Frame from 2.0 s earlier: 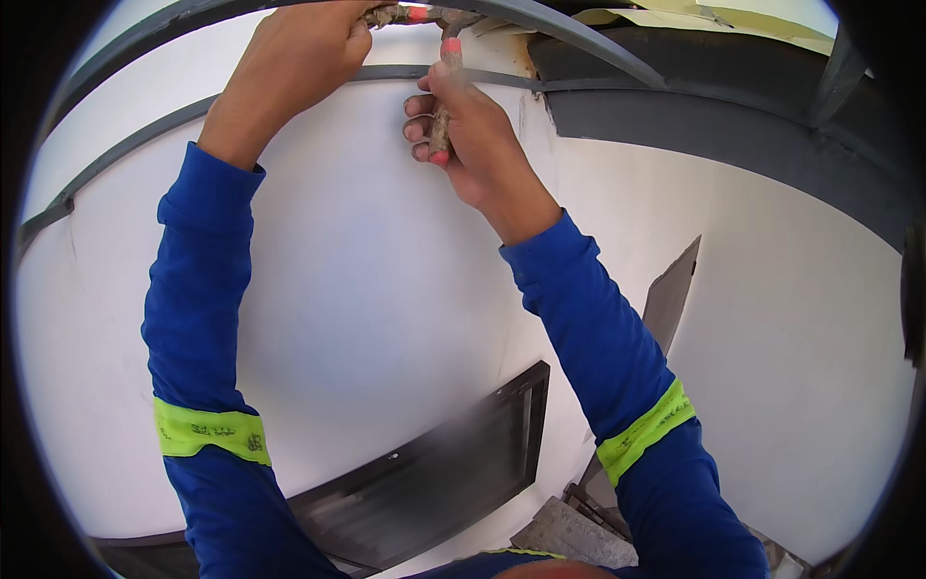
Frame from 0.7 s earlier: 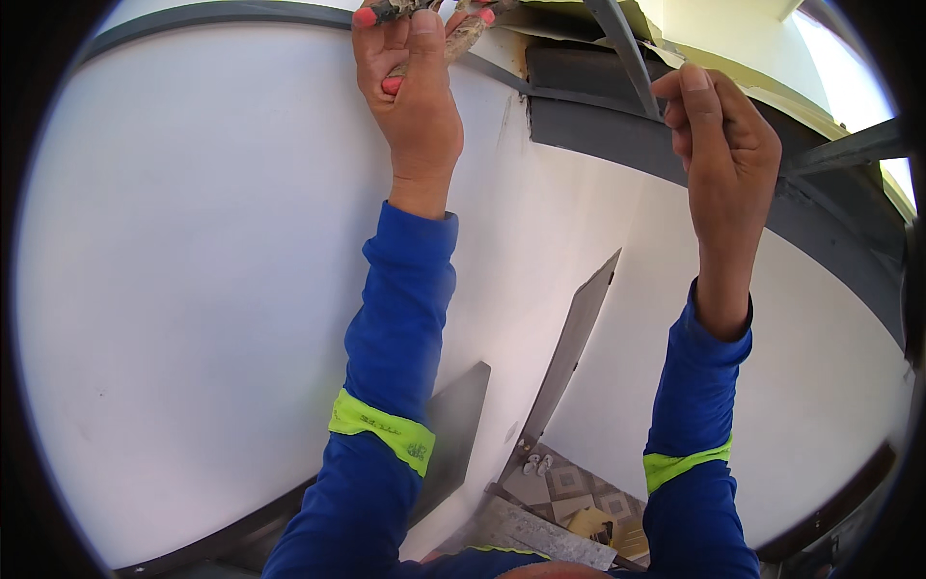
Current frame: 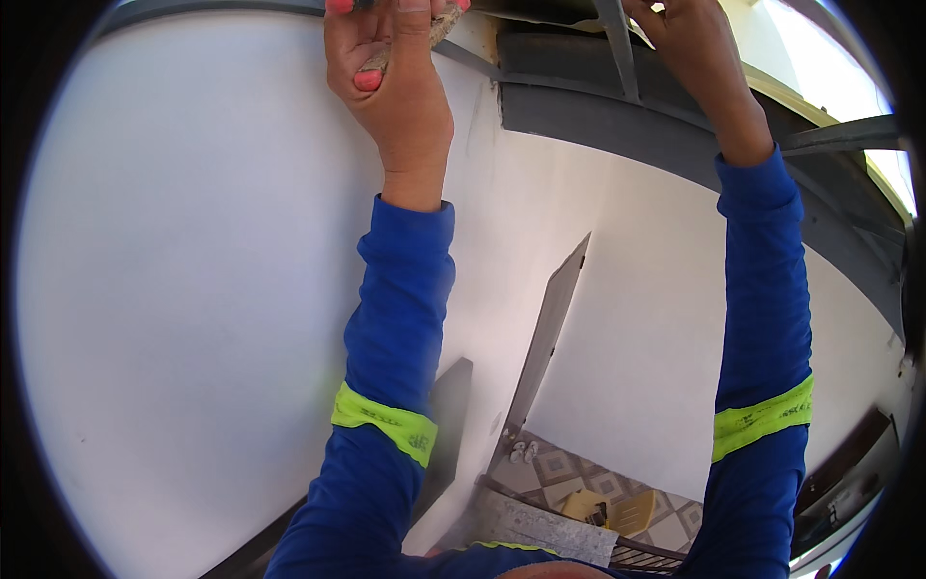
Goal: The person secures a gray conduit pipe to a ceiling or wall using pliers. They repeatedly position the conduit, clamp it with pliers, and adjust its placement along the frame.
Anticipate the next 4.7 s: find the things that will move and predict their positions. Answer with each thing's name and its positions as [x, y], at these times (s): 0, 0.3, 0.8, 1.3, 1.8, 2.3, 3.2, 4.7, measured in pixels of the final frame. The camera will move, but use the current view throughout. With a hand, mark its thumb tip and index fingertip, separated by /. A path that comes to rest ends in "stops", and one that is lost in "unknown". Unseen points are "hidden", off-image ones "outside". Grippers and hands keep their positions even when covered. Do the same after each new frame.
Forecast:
pliers with worn red handles: [405, 29] [361, 29] [368, 30] [348, 19] [324, 4] outside [330, 22] hidden

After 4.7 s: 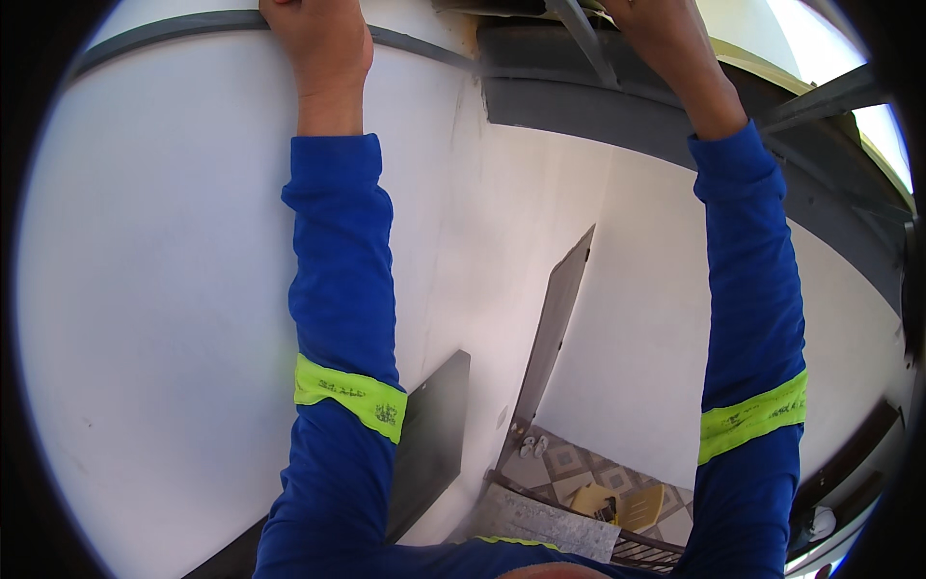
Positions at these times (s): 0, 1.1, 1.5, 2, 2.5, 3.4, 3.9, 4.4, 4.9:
pliers with worn red handles: hidden [289, 14] hidden hidden hidden hidden hidden hidden [259, 50]

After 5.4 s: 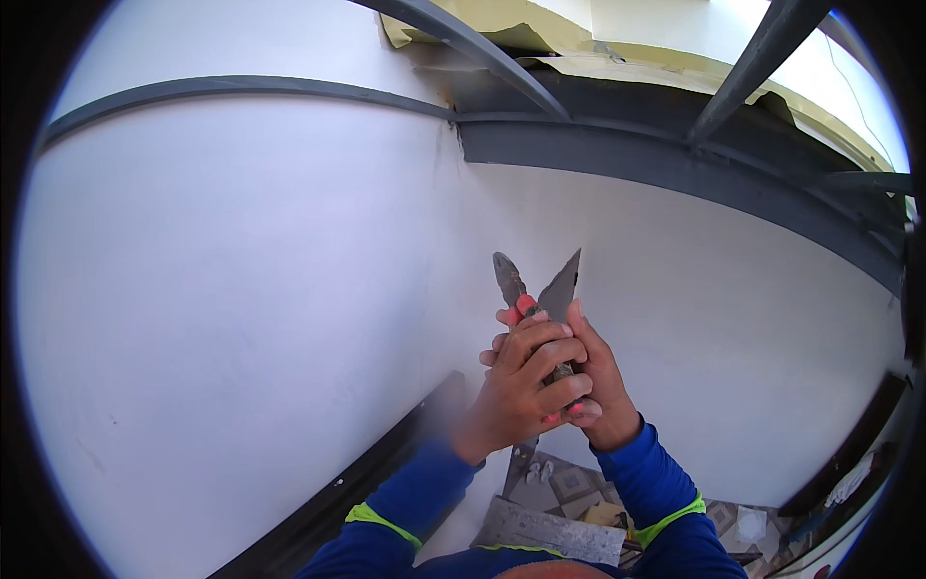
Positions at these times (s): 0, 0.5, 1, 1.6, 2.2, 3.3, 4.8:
pliers with worn red handles: [532, 321] [604, 336] [655, 212] [592, 44] [589, 45] hidden [774, 132]
left hand: [599, 418]/[584, 380] [484, 122]/[441, 80] [483, 62]/[467, 39] [479, 83]/[474, 89] [489, 85]/[462, 38] [467, 97]/[458, 70] [448, 81]/[452, 27]
right hand: [582, 297]/[506, 314] [635, 321]/[583, 309] [627, 241]/[644, 174] [534, 22]/[557, 9] [521, 21]/[542, 22] outside [780, 86]/[753, 56]

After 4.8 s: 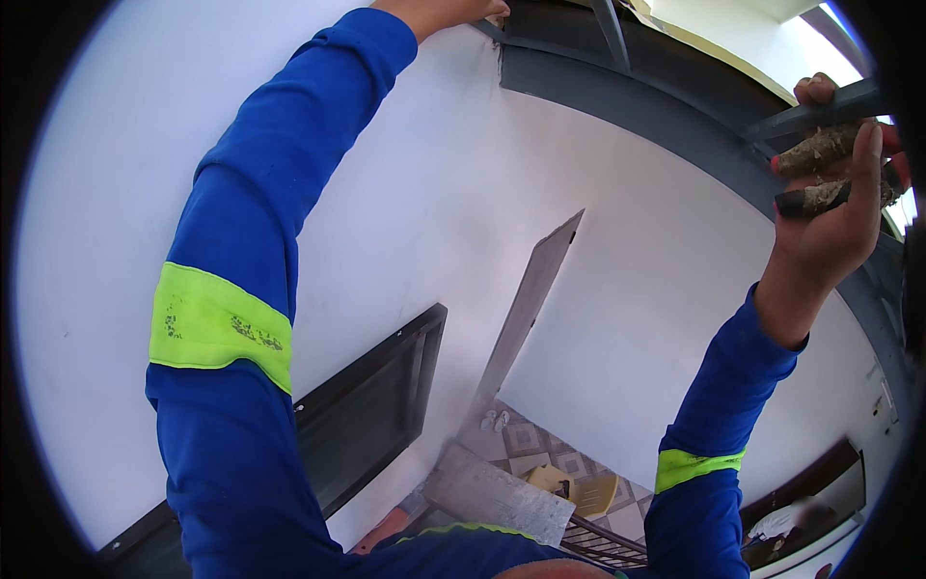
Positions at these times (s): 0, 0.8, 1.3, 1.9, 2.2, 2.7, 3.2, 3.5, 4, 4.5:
pliers with worn red handles: [845, 162] [868, 167] [861, 174] [854, 170] [849, 169] [844, 159] [841, 157] [838, 158] [847, 170] [852, 170]
left hand: outside outside outside outside outside outside outside outside [548, 30]/outside [549, 38]/outside

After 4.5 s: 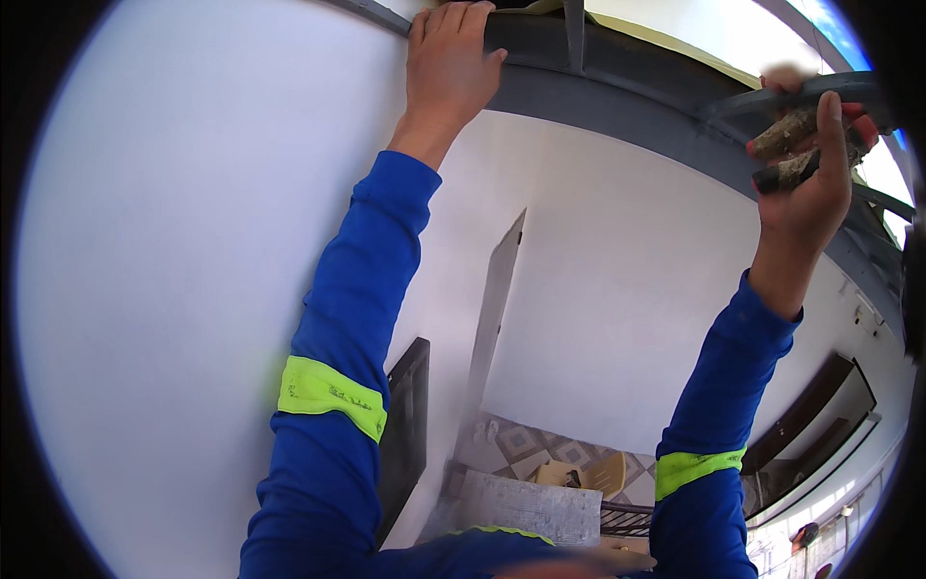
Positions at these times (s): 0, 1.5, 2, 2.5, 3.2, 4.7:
pliers with worn red handles: [813, 142] hidden hidden [786, 151] [786, 148] [813, 141]
left hand: [497, 49]/[490, 4] outside outside [511, 52]/[476, 3] [455, 31]/[456, 4] [480, 27]/outside

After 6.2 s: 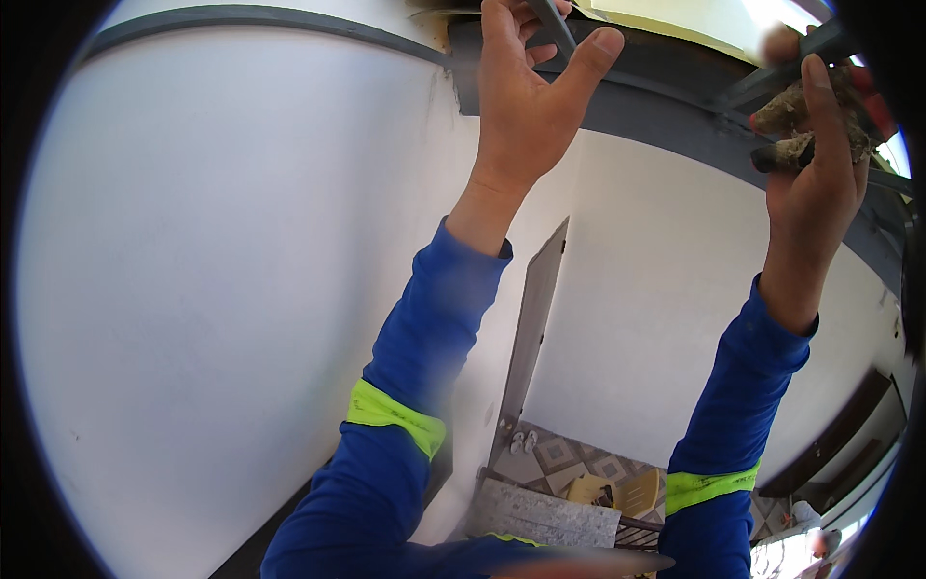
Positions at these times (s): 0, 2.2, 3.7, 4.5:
pliers with worn red handles: [813, 127] hidden [815, 80] [854, 118]
left hand: [613, 31]/outside outside [386, 10]/outside [607, 79]/[563, 33]
right hand: [818, 73]/[813, 43] outside [786, 13]/outside [826, 53]/[813, 31]

